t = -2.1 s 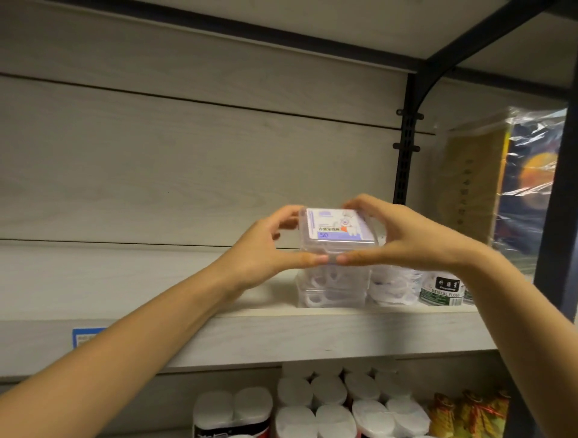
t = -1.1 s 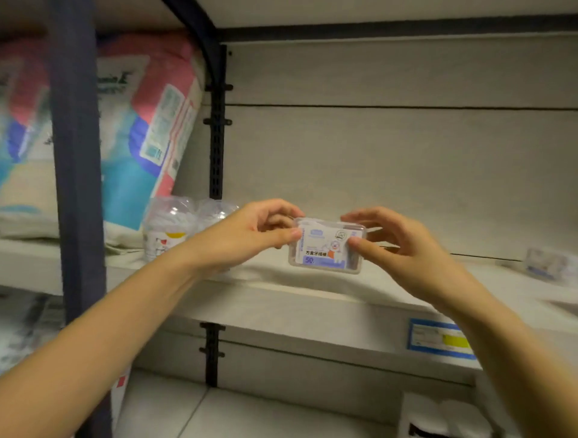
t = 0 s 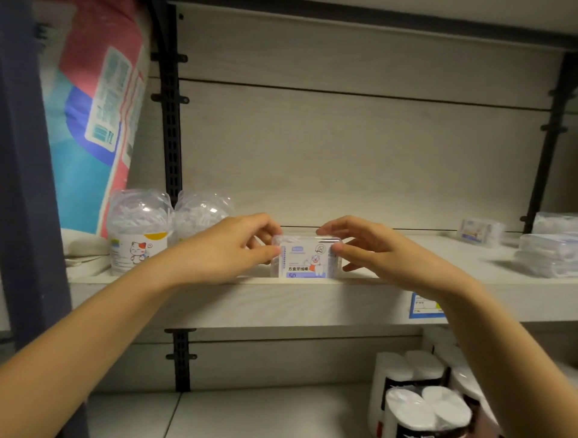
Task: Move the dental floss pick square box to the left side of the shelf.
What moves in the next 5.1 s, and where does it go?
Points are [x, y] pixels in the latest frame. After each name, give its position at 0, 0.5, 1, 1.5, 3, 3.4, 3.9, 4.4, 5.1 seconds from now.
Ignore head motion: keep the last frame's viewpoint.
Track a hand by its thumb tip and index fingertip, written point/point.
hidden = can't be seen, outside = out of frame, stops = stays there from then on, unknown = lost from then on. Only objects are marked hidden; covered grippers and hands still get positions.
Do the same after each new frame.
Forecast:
clear square floss pick box: [568, 247] [568, 247] [570, 247] outside [307, 216] [305, 234] [305, 241] stops
left hand: [283, 247]/[289, 238] [429, 228]/[426, 217] outside/[569, 229] outside [289, 205]/[295, 198] [284, 236]/[295, 238] [307, 239]/[308, 237] [319, 236]/[310, 207] outside/[557, 235]
right hand: [332, 243]/[315, 233] [490, 238]/[471, 220] outside/[560, 215] outside [325, 205]/[318, 192] [331, 238]/[317, 228] [335, 235]/[316, 222] [342, 242]/[334, 209] outside

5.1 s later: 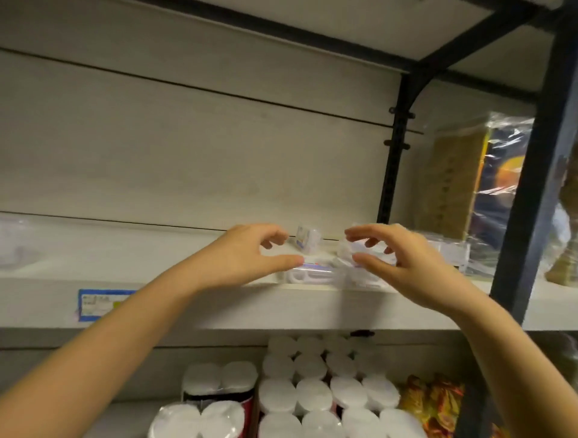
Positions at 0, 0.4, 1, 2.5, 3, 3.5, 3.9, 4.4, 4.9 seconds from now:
clear square floss pick box: [312, 272] [308, 262] [280, 246] [35, 215] [21, 216] hidden hidden hidden hidden
clear square floss pick box: [363, 256] [363, 256] [363, 256] [363, 256] [363, 256] [363, 256] [363, 256] [386, 239] [357, 227]
left hand: [304, 258]/[299, 239] [311, 279]/[304, 251] [265, 244]/[264, 195] outside/[12, 214] outside/[4, 223] [4, 177]/[44, 183] [277, 249]/[291, 243] [396, 252]/[346, 229] [387, 253]/[347, 191]
right hand: [349, 254]/[337, 232] [353, 251]/[339, 230] [318, 255]/[304, 228] [45, 225]/[51, 214] [39, 237]/[34, 219] [137, 231]/[133, 208] [361, 251]/[351, 228] [393, 240]/[380, 213] [381, 234]/[368, 224]

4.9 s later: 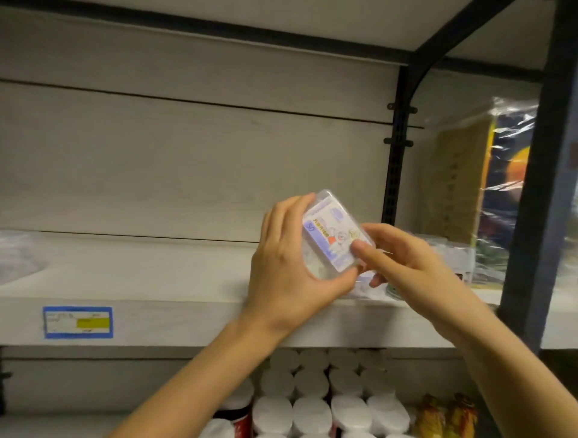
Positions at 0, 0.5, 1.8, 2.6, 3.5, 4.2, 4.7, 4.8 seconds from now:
clear square floss pick box: [334, 233] [257, 252] [86, 255] [78, 255] stops
clear square floss pick box: [368, 285] [368, 285] [368, 285] [368, 285] [346, 251] [294, 243] [68, 215] [22, 206]
left hand: [361, 262]/[316, 195] [220, 228]/[232, 215] [49, 235]/[73, 233] [177, 203]/[184, 213] [339, 277]/[328, 228] [264, 239]/[273, 221] [24, 197]/[51, 182] outside/[10, 173]
right hand: [353, 241]/[342, 230] [280, 247]/[266, 219] [85, 244]/[92, 233] [274, 256]/[268, 228] [404, 235]/[392, 212] [331, 240]/[322, 212] [80, 218]/[95, 188] [23, 209]/[48, 179]

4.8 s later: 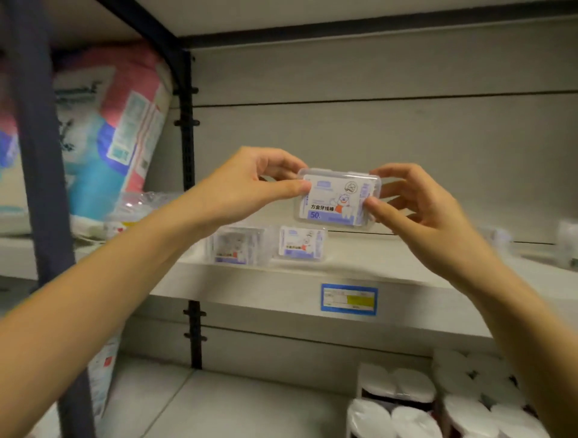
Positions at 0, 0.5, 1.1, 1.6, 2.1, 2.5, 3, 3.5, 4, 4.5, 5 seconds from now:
clear square floss pick box: [338, 198] [297, 223] [291, 246] [296, 244] stops
clear square floss pick box: [497, 240] [497, 240] [497, 240] [497, 240] [497, 240] [497, 240] [483, 231] outside [488, 285] [290, 218] [291, 246]
left hand: [315, 183]/[318, 172] [280, 208]/[286, 202] [282, 223]/[290, 223] [328, 218]/[340, 212] [575, 275]/[571, 263] outside/[559, 285] [561, 263]/[569, 261] outside [454, 262]/[451, 246] [266, 194]/[279, 186] [273, 227]/[278, 221]
right hand: [372, 199]/[370, 174] [316, 214]/[317, 200] [309, 239]/[313, 222] [369, 244]/[367, 209] outside [536, 210]/[532, 212] [495, 216]/[491, 206] outside [545, 280]/[499, 252] [309, 208]/[311, 191] [304, 234]/[309, 218]

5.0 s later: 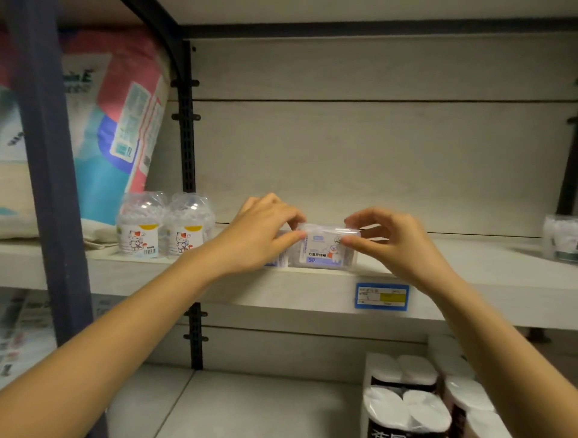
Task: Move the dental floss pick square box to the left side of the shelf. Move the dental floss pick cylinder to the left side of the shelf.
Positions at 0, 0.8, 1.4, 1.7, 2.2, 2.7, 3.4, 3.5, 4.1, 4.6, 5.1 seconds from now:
floss pick cylinder with green label: outside outside outside outside outside outside outside outside outside [444, 215] [376, 231]
floss pick cylinder with green label: outside outside outside outside outside outside outside outside outside outside [472, 237]
left hand: [309, 230]/[309, 223] [272, 237]/[277, 208] [289, 246]/[289, 227] [401, 276]/[397, 271] outside outside outside outside outside/[576, 204] [474, 197]/[425, 167] [399, 219]/[372, 195]
right hand: [341, 236]/[343, 220] [349, 243]/[353, 218] [359, 245]/[361, 213] [464, 275]/[449, 251] outside outside outside outside outside outside [485, 220]/[468, 200]

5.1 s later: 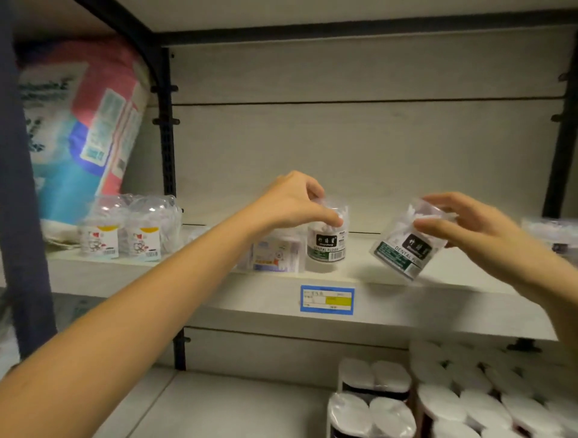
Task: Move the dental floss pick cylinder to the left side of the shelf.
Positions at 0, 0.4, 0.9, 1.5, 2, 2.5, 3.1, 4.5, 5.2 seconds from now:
floss pick cylinder with green label: [413, 239] [392, 227] [367, 230] [358, 236] stops
floss pick cylinder with green label: outside outside outside outside outside outside outside outside [324, 206]
floss pick cylinder with green label: outside outside outside outside outside outside outside outside [447, 242]
left hand: [347, 220]/[328, 197] [342, 221]/[325, 209] [337, 216]/[323, 212] [338, 219]/[324, 210] [440, 222]/[429, 225] outside outside outside/[568, 205] [344, 186]/[323, 158]
right hand: [421, 221]/[412, 201] [393, 207]/[393, 192] [360, 220]/[358, 200] [350, 228]/[349, 206] [523, 284]/[497, 261] outside outside outside [449, 227]/[439, 208]

